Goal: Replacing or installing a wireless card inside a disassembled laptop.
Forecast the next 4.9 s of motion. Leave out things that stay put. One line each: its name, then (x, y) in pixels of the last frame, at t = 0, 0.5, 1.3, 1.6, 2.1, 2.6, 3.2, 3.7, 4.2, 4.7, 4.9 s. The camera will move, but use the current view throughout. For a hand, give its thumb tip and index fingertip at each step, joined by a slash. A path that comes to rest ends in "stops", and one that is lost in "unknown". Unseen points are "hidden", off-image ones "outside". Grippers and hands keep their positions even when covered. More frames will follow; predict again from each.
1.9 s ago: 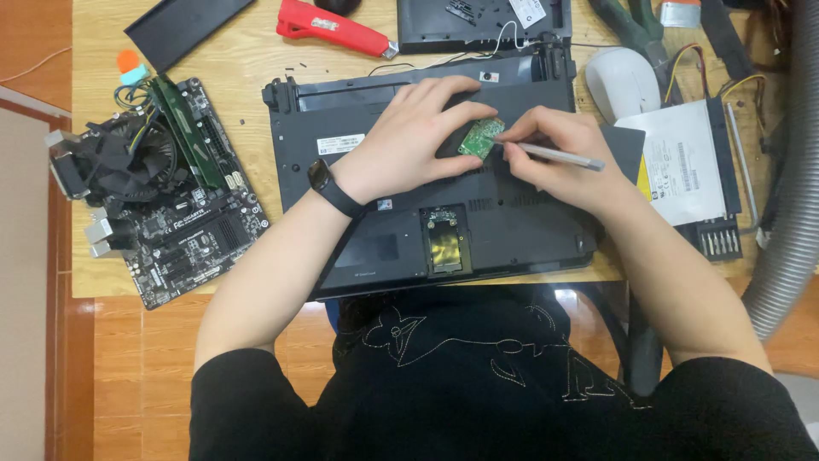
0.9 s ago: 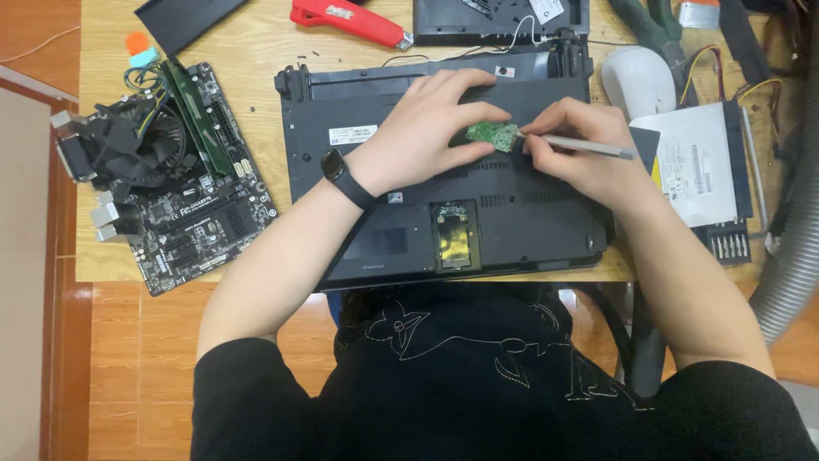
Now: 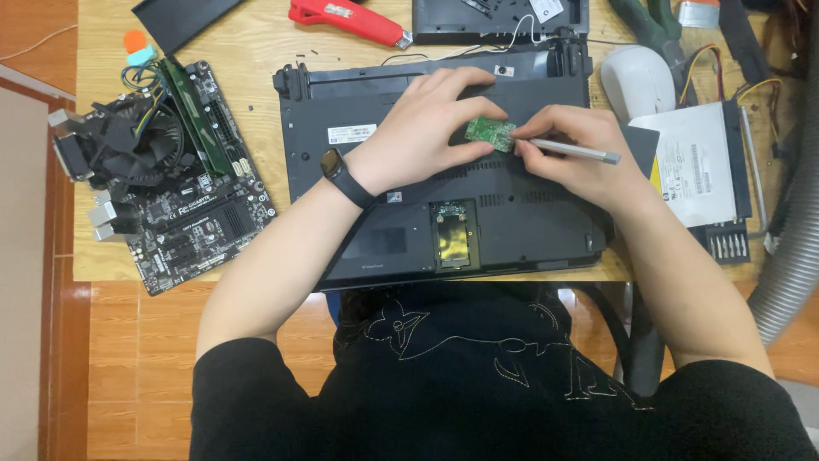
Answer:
left hand: (487, 153)/(497, 118) (486, 151)/(497, 120) (483, 152)/(508, 99) (482, 151)/(499, 117) (478, 149)/(504, 122) (478, 149)/(502, 124) (480, 150)/(501, 120) (485, 158)/(498, 123) (485, 155)/(492, 125) (484, 155)/(482, 120) (484, 155)/(482, 123)

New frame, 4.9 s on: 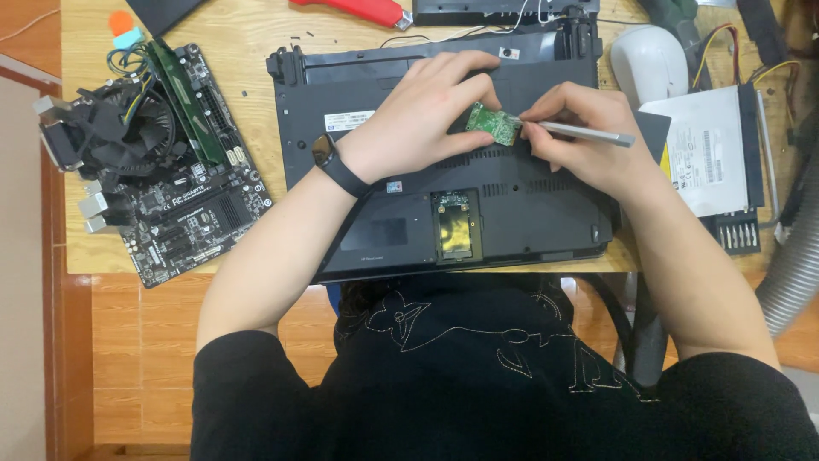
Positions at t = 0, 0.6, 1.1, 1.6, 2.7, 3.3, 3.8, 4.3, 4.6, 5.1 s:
silver precision screwdriver: (575, 131) (575, 130) (591, 124) (587, 128) (584, 129) (579, 136) (578, 137) (578, 136) (575, 137) (567, 137)
right hand: (526, 130)/(527, 120) (526, 129)/(530, 121) (542, 119)/(549, 116) (536, 123)/(546, 122) (533, 125)/(542, 120) (528, 134)/(537, 122) (527, 135)/(538, 124) (527, 135)/(537, 124) (526, 136)/(533, 124) (520, 135)/(525, 125)

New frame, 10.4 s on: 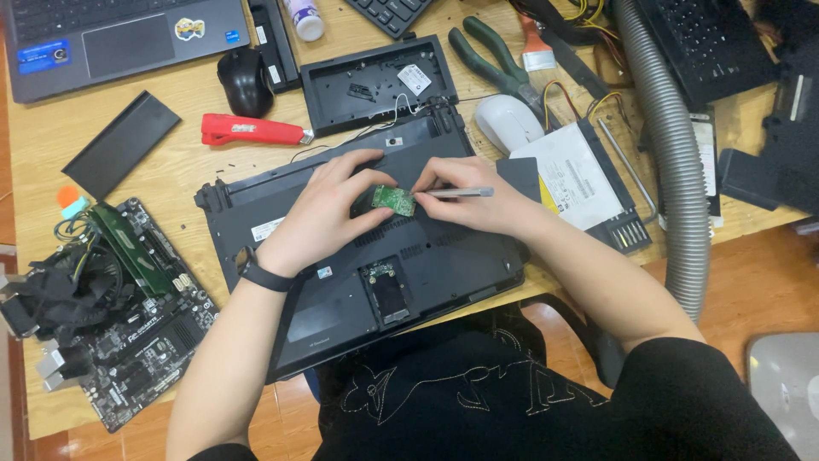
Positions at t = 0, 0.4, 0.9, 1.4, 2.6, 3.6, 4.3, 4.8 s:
silver precision screwdriver: (453, 192) (453, 192) (455, 194) (453, 195) (457, 196) (456, 195) (464, 191) (470, 185)

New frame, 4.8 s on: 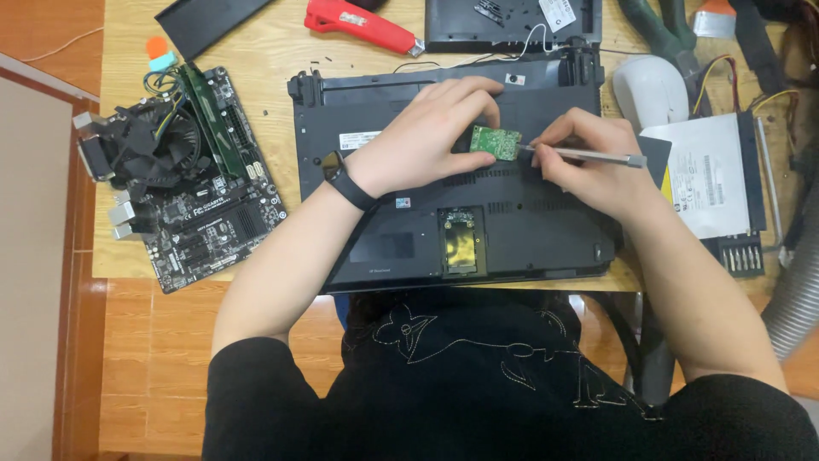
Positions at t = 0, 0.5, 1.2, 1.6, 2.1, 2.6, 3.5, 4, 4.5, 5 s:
silver precision screwdriver: (587, 154) (583, 151) (581, 150) (579, 152) (570, 154) stops

